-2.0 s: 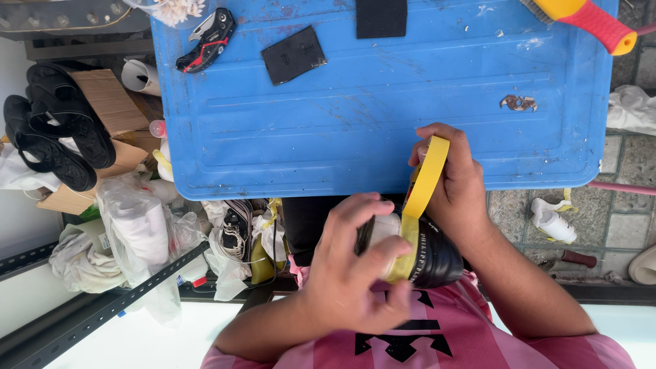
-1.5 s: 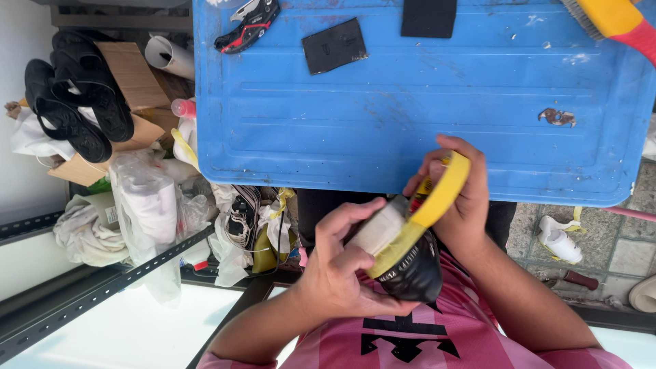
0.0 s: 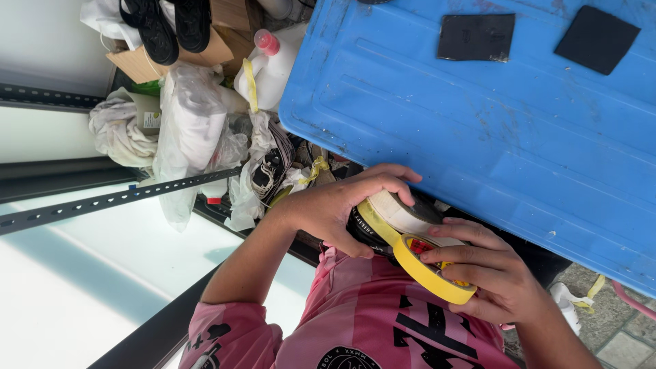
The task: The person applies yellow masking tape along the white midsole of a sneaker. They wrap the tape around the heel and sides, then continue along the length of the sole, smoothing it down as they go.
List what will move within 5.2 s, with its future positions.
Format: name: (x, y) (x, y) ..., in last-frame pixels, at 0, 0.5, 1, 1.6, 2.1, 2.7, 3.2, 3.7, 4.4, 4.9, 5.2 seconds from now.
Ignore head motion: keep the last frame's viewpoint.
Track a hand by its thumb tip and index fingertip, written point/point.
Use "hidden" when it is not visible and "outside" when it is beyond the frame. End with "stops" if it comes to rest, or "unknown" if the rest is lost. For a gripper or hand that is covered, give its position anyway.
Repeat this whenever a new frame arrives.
black sneaker with white midsole: (398, 218) (414, 223) (417, 226) (418, 222) (427, 222) (433, 224) stops
yellow masking tape roll: (434, 269) (438, 286) (443, 282) (446, 275) (447, 277) (447, 277) (445, 275) (447, 276) (449, 273) stops
left hand: (368, 257)/(413, 199) (384, 258)/(428, 200) (386, 257)/(427, 201) (384, 223)/(424, 203) (395, 233)/(428, 204) (402, 242)/(423, 203) (396, 236)/(422, 204) (393, 234)/(421, 204) (394, 233)/(417, 203) (397, 239)/(414, 202) (404, 241)/(413, 199)
right hand: (446, 303)/(448, 278) (441, 330)/(456, 302) (451, 326)/(464, 307) (452, 321)/(464, 299) (453, 323)/(463, 302) (450, 322)/(457, 298) (449, 321)/(460, 303) (454, 317)/(464, 307) (456, 310)/(462, 305) (455, 304)/(467, 293) (450, 305)/(472, 297)

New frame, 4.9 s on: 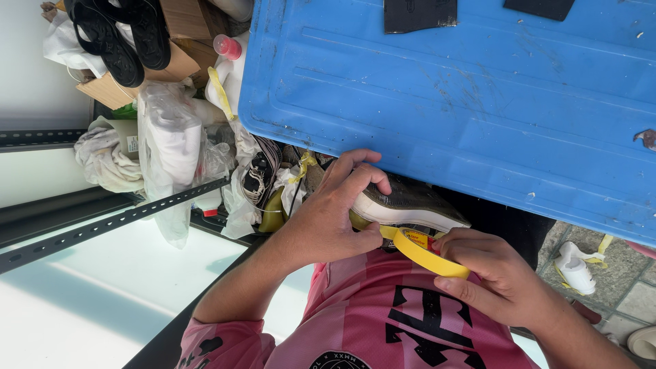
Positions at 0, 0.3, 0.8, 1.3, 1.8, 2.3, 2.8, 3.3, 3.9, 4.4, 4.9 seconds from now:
black sneaker with white midsole: (408, 210) (408, 210) (402, 218) (574, 110) (580, 60) (579, 61) (582, 59) (588, 60) (592, 60) (601, 61) (605, 60)
yellow masking tape roll: (430, 253) (431, 254) (434, 266) (581, 172) (572, 145) (566, 151) (579, 142) (590, 137) (591, 134) (579, 146) (599, 142)
left hand: (373, 230)/(383, 191) (380, 231)/(381, 188) (374, 241)/(371, 200) (447, 140)/(436, 84) (469, 119)/(453, 72) (465, 124)/(480, 65) (478, 123)/(479, 71) (482, 122)/(482, 76) (481, 115)/(481, 74) (485, 117)/(485, 67) (493, 118)/(486, 66)
right hand: (438, 286)/(449, 272) (434, 287)/(455, 276) (446, 305)/(451, 286) (595, 174)/(633, 154) (565, 105)/(636, 96) (554, 107)/(605, 89) (601, 94)/(615, 90) (616, 92)/(633, 81) (617, 93)/(634, 81) (584, 104)/(639, 89) (608, 101)/(654, 100)

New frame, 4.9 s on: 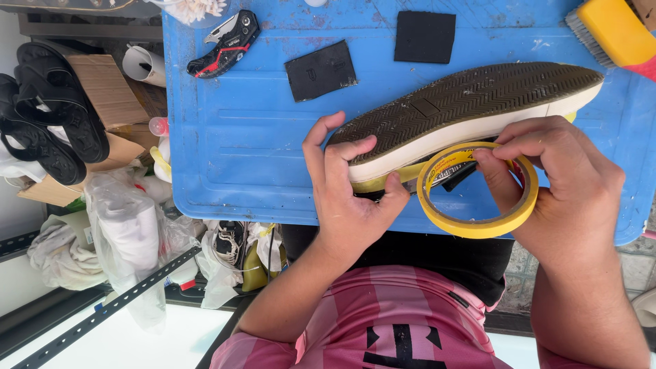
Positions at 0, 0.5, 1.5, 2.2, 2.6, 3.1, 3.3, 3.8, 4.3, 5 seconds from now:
yellow masking tape roll: (478, 190) (467, 187) (461, 199) (465, 190) (474, 191) (506, 184) (499, 189) (495, 191) (489, 197) (500, 191)
left hand: (392, 175)/(367, 139) (404, 176)/(364, 139) (399, 175)/(361, 142) (401, 175)/(372, 147) (413, 168)/(401, 138) (413, 166)/(401, 141) (416, 164)/(402, 141) (420, 163)/(401, 141) (424, 156)/(400, 139) (433, 154)/(409, 142)
right hand: (477, 151)/(507, 150) (482, 156)/(509, 157) (466, 162)/(493, 163) (467, 154)/(494, 163) (476, 157)/(509, 163) (523, 160)/(547, 175) (523, 169)/(539, 183) (517, 172)/(537, 175) (493, 163)/(519, 168) (525, 169)/(543, 176)

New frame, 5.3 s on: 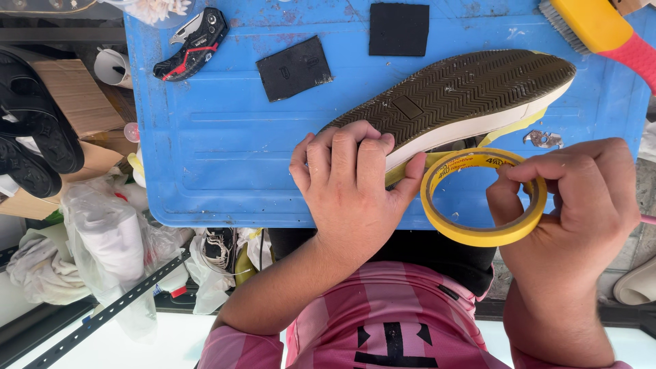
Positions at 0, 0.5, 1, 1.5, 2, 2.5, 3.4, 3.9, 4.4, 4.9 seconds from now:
black sneaker with white midsole: (443, 108) (442, 107) (444, 108) (442, 107) (454, 101) (456, 92) (456, 95) (456, 100) stops
yellow masking tape roll: (483, 197) (486, 187) (483, 184) (482, 192) (530, 192) (516, 186) (504, 187) (503, 183) (505, 187) (508, 193)
left hand: (417, 148)/(386, 140) (416, 151)/(413, 130) (398, 170)/(408, 130) (426, 149)/(408, 123) (423, 146)/(410, 129) (441, 150)/(412, 125) (418, 149)/(412, 122) (434, 138)/(415, 143) (446, 156)/(449, 99) (457, 141)/(451, 99)
right hand: (507, 177)/(523, 181) (480, 152)/(515, 142) (479, 152)/(506, 152) (486, 157)/(512, 154) (534, 155)/(565, 162) (527, 146)/(554, 159) (517, 149)/(542, 155) (519, 150)/(538, 152) (503, 149)/(534, 147) (507, 155)/(544, 155)

